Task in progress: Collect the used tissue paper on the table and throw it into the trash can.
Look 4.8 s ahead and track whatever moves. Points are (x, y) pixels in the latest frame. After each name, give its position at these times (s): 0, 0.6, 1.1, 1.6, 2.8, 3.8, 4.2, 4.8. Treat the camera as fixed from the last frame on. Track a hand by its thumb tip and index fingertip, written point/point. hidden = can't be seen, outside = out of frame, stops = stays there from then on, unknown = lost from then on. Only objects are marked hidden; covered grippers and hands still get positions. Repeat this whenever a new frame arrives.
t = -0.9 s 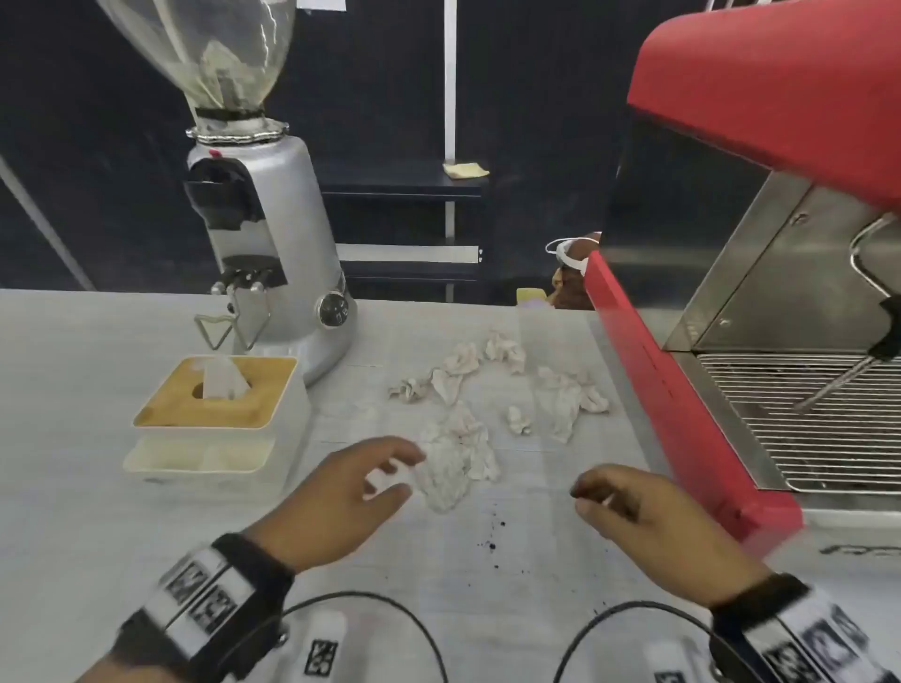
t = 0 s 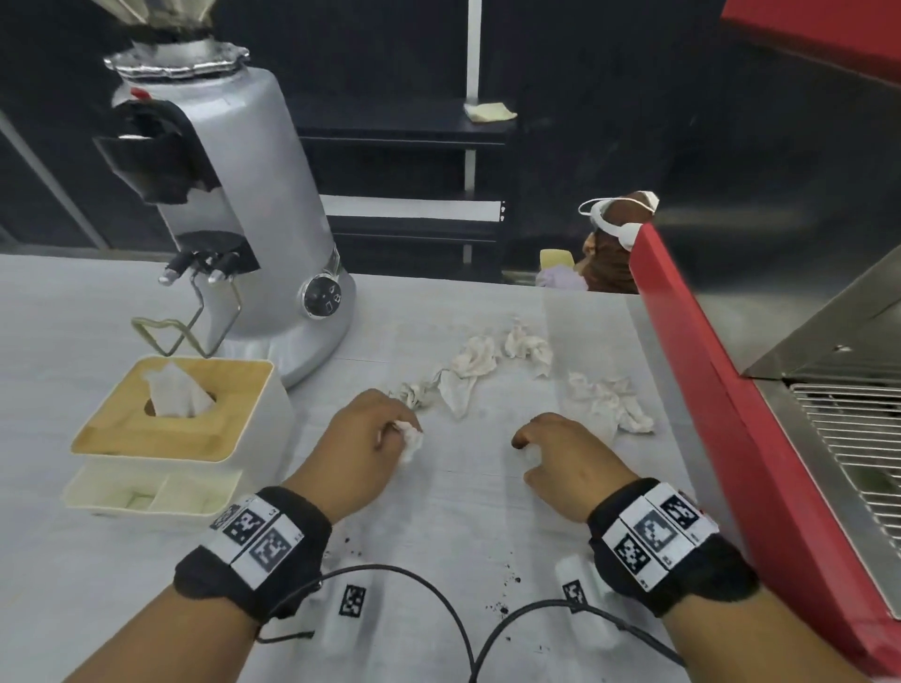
large crumpled white tissue: (407, 439) hidden hidden hidden (398, 371) outside outside hidden
small stained tissue wad: (412, 394) (408, 394) (385, 381) hidden hidden hidden hidden hidden
wide crumpled white tissue: (610, 404) (610, 404) (610, 404) (579, 412) (520, 376) outside outside hidden
left hand: (388, 431)/(418, 438) (429, 403)/(415, 390) (399, 382)/(387, 389) (463, 363)/(463, 312) (426, 368)/(426, 369) outside outside unknown
right hand: (533, 465)/(511, 443) (564, 449)/(541, 453) (568, 412)/(611, 358) (567, 409)/(584, 437) (488, 375)/(512, 378) outside outside unknown

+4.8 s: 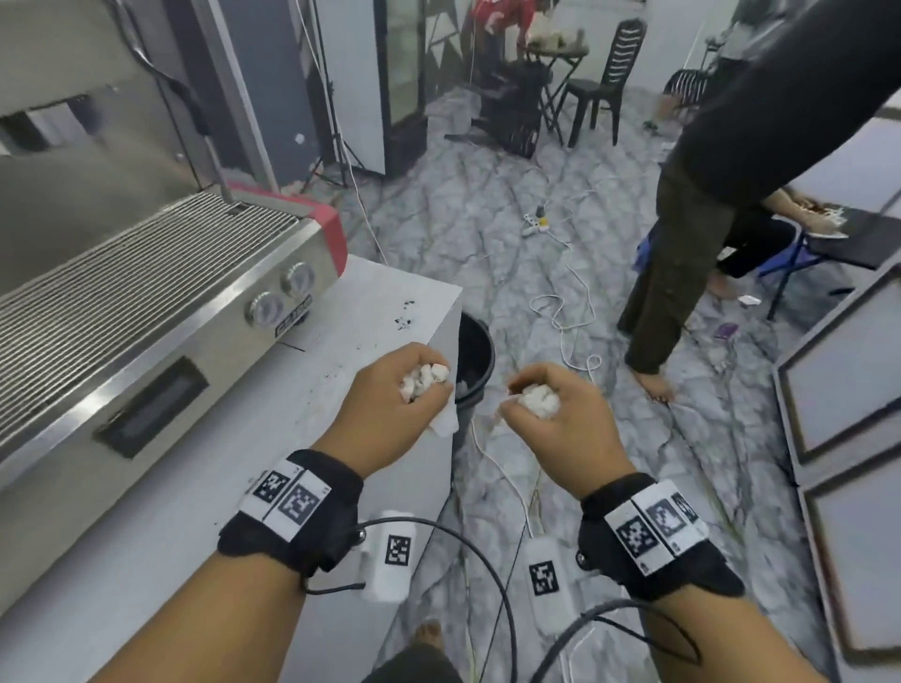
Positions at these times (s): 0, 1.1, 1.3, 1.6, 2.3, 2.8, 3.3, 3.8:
large crumpled white tissue: (427, 384) (435, 196) (412, 195) (402, 205) (399, 289) (398, 345) (396, 335) hidden
wide crumpled white tissue: (538, 401) (487, 180) (462, 185) (440, 196) (421, 281) (413, 334) hidden hidden
left hand: (446, 385)/(447, 382) (442, 192)/(441, 184) (418, 191)/(417, 184) (404, 195)/(400, 199) (398, 285)/(393, 286) (399, 331)/(388, 352) (399, 335)/(391, 344) unknown
right hand: (507, 404)/(509, 392) (473, 190)/(473, 183) (449, 195)/(449, 190) (428, 204)/(429, 202) (416, 279)/(415, 280) (404, 326)/(412, 337) (408, 322)/(413, 328) unknown

